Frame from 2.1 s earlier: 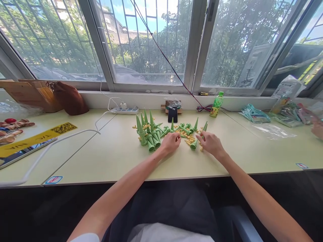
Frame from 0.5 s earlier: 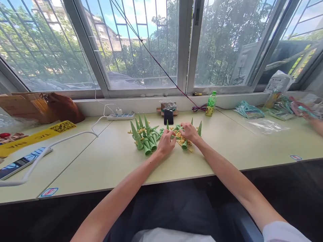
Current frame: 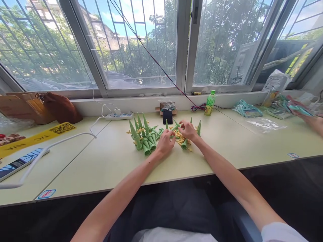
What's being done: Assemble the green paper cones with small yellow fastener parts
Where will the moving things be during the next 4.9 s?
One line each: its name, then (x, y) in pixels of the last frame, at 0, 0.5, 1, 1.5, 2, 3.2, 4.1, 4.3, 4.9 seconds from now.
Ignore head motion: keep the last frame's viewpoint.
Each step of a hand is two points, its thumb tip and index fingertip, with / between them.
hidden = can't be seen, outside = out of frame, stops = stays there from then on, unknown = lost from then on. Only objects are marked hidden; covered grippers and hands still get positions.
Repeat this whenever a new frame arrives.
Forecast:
green paper cone: (176, 127) (175, 125) (176, 129) (174, 129) (175, 129) (173, 130) (170, 129) stops
right hand: (179, 128)/(179, 125) (174, 128)/(176, 120) (176, 125)/(176, 122) (174, 126)/(176, 128) (179, 124)/(179, 128) (177, 135)/(177, 134) (176, 131)/(177, 130) (175, 128)/(177, 127) (173, 130)/(175, 128)

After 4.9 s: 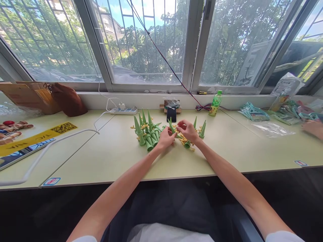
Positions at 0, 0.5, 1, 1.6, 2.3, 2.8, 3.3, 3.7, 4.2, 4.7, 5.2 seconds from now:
left hand: (178, 133)/(173, 133) (180, 132)/(174, 132) (181, 130)/(174, 132) (180, 130)/(173, 131) (177, 128)/(172, 128) (177, 129)/(172, 129) (177, 128)/(172, 128) (176, 128)/(172, 127) (177, 130)/(173, 126) (175, 131)/(173, 128) (169, 125)/(169, 127)
right hand: (176, 128)/(178, 126) (177, 126)/(179, 126) (177, 125)/(179, 125) (176, 125)/(179, 127) (177, 124)/(177, 127) (177, 124)/(179, 130) (176, 124)/(180, 131) (176, 127)/(177, 131) (176, 126)/(178, 132) (175, 127)/(180, 133) (176, 125)/(179, 130)

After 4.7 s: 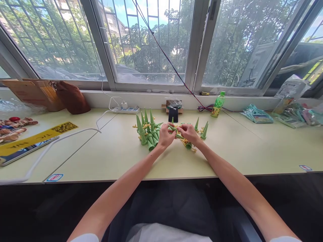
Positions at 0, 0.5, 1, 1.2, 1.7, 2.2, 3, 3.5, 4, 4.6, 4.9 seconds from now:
left hand: (176, 131)/(175, 128) (170, 124)/(171, 127) (176, 125)/(172, 125) (178, 126)/(173, 125) (176, 124)/(173, 124) (169, 123)/(173, 129) (171, 123)/(174, 129) (176, 124)/(173, 126) (179, 128)/(172, 121) (178, 130)/(174, 124) (177, 131)/(175, 126)

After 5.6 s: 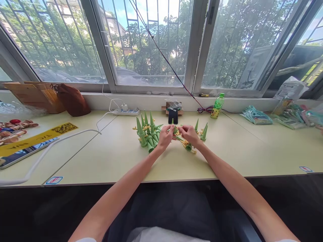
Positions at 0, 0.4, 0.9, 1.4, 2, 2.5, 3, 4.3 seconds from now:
left hand: (175, 124)/(177, 128) (177, 125)/(174, 129) (180, 128)/(175, 130) (182, 131)/(174, 129) (181, 133)/(175, 128) (178, 133)/(175, 127) (177, 133)/(176, 128) (175, 129)/(178, 132)

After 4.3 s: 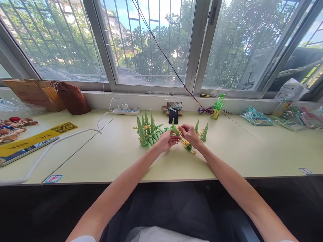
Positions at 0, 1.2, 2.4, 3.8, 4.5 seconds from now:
left hand: (175, 129)/(178, 132) (177, 129)/(173, 122) (177, 130)/(178, 128) (178, 126)/(176, 129) (179, 131)/(175, 130)

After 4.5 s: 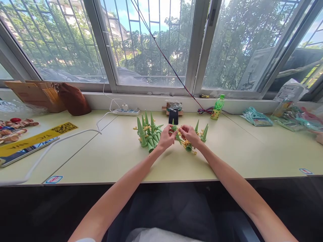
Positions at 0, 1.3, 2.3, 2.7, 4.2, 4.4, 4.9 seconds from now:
left hand: (179, 131)/(176, 130) (173, 124)/(172, 128) (178, 128)/(172, 133) (181, 131)/(174, 132) (174, 125)/(173, 131) (175, 125)/(174, 131) (180, 127)/(176, 129)

